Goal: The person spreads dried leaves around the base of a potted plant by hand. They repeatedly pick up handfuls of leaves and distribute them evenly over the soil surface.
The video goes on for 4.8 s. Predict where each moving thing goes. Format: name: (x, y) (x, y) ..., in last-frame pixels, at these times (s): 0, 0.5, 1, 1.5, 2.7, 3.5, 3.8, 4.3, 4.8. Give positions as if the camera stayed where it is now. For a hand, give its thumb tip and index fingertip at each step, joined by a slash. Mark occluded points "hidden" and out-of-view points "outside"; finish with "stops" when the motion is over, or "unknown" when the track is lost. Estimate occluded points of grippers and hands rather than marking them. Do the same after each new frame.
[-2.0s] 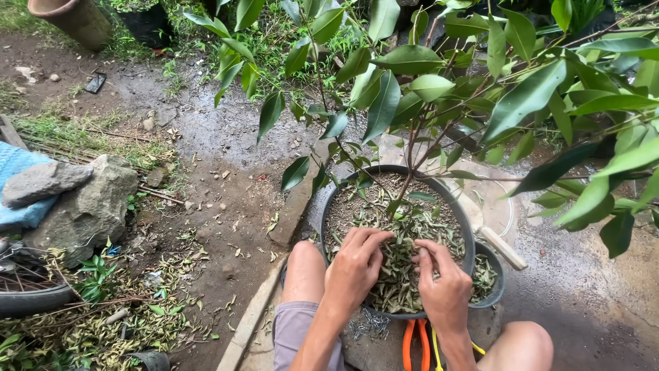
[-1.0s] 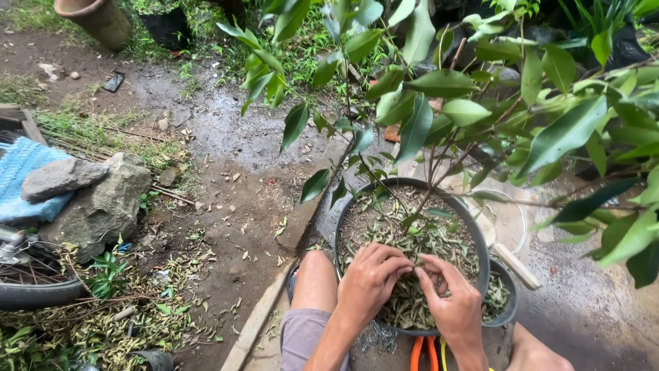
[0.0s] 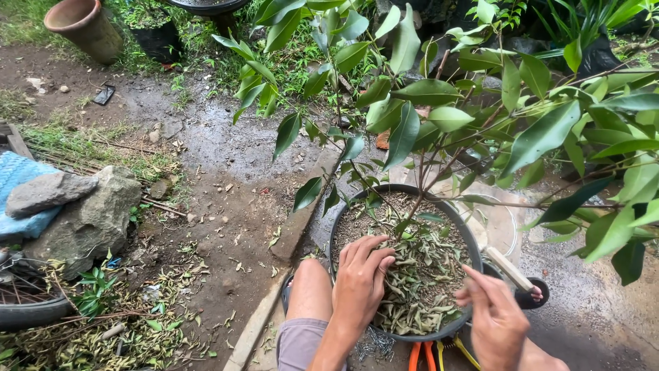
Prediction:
pile of dried leaves: (414, 289) (405, 288) (398, 293) (382, 293) (389, 303) (393, 300) (392, 300) (390, 297) (390, 294)
left hand: (389, 259)/(392, 251) (361, 234)/(370, 237) (361, 256)/(377, 241) (359, 252)/(374, 235) (378, 275)/(386, 252) (390, 276)/(387, 248) (378, 268)/(381, 250) (374, 264)/(378, 248) (376, 262)/(377, 247)
right hand: (468, 291)/(464, 273) (504, 286)/(500, 270) (445, 265)/(428, 249) (374, 306)/(393, 261) (387, 305)/(394, 271) (405, 281)/(410, 261) (400, 281)/(401, 263) (398, 281)/(399, 271) (396, 284)/(396, 269)

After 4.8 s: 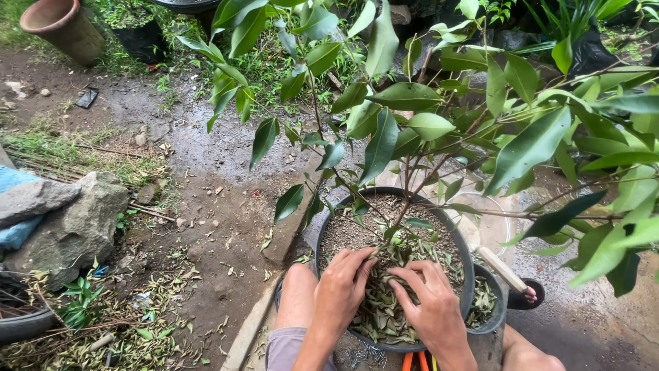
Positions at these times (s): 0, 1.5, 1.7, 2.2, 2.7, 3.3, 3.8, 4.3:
pile of dried leaves: (386, 297) (396, 293) (393, 294) (396, 294) (410, 292) (405, 295) (402, 297) (403, 300)
left hand: (372, 264)/(372, 248) (384, 267)/(385, 249) (378, 266)/(384, 255) (384, 270)/(384, 260) (390, 273)/(391, 262) (384, 264)/(381, 251) (385, 267)/(383, 259) (375, 281)/(388, 279)
right hand: (393, 286)/(392, 270) (413, 273)/(414, 256) (405, 282)/(401, 262) (414, 277)/(416, 264) (496, 295)/(503, 293) (435, 255)/(426, 236) (424, 240)/(403, 219) (428, 282)/(411, 271)

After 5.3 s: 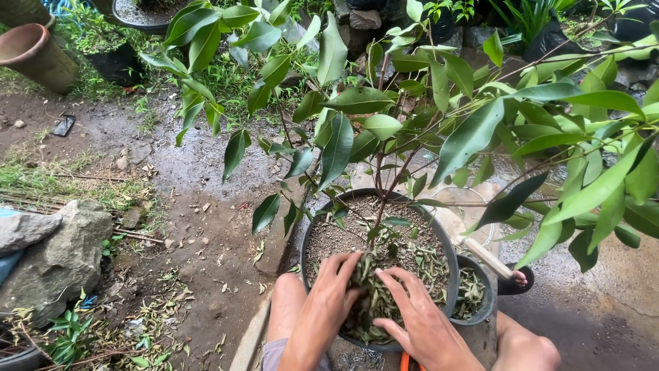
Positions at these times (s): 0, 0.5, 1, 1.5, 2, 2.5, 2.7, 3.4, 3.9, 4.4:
pile of dried leaves: (375, 295) (386, 291) (383, 291) (385, 291) (386, 291) (390, 293) (399, 292) (378, 290) (376, 292) (385, 291)
left hand: (358, 291)/(360, 251) (388, 327)/(371, 256) (360, 272)/(368, 244) (370, 271)/(365, 244) (375, 276)/(369, 255) (356, 276)/(384, 262) (370, 268)/(377, 246) (354, 262)/(357, 243) (354, 299)/(355, 264) (373, 295)/(371, 260)
right hand: (375, 323)/(378, 271) (391, 281)/(400, 242) (392, 279)/(393, 257) (402, 275)/(401, 257) (401, 271)/(402, 257) (402, 271)/(402, 257) (434, 278)/(440, 268) (373, 295)/(383, 250) (389, 312)/(380, 267) (398, 288)/(409, 255)

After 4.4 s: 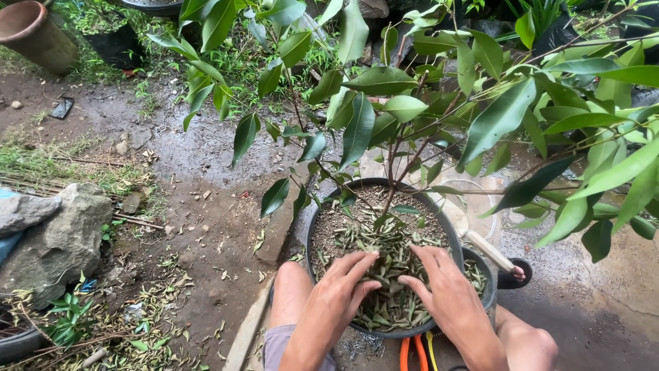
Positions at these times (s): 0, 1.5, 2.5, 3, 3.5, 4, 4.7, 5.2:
pile of dried leaves: (389, 282) (381, 286) (388, 290) (390, 286) (403, 282) (382, 289) (379, 284) (378, 289)
left hand: (378, 286)/(377, 251) (360, 253)/(363, 234) (381, 271)/(376, 256) (372, 262)/(371, 250) (374, 265)/(378, 250) (377, 270)/(383, 251) (370, 260)/(370, 245) (373, 265)/(375, 251)
right hand: (402, 280)/(413, 247) (390, 274)/(392, 263) (390, 274)/(392, 249) (408, 269)/(405, 254) (475, 293)/(479, 274) (376, 312)/(389, 253) (378, 289)/(390, 248) (383, 273)/(382, 246)

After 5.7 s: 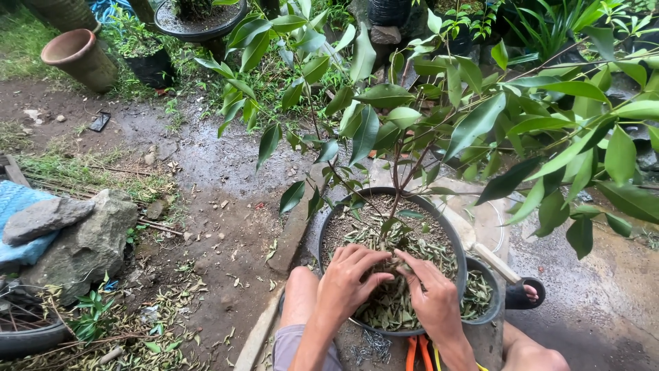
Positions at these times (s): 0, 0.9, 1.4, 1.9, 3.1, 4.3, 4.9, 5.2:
pile of dried leaves: (391, 289) (393, 292) (396, 290) (410, 287) (392, 290) (388, 281) stops
left hand: (390, 277)/(386, 251) (388, 276)/(388, 256) (393, 280)/(387, 255) (392, 275)/(391, 255) (382, 267)/(381, 259) (398, 312)/(383, 249) (380, 264)/(389, 253) (380, 260)/(384, 249)
right hand: (403, 276)/(402, 250) (398, 277)/(400, 257) (400, 277)/(403, 259) (482, 297)/(482, 278) (401, 277)/(397, 257) (398, 275)/(402, 263) (386, 284)/(399, 251) (380, 301)/(390, 259)

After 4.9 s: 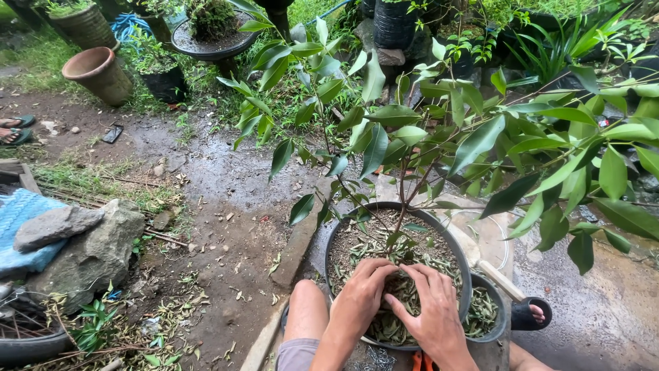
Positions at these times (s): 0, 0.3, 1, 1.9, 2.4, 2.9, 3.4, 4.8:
right hand: (389, 298)/(403, 265) (384, 315)/(393, 273) (402, 301)/(405, 273) (401, 286)/(400, 258) (406, 286)/(409, 256) (408, 288)/(399, 262) (407, 281)/(405, 266) (384, 310)/(387, 274)

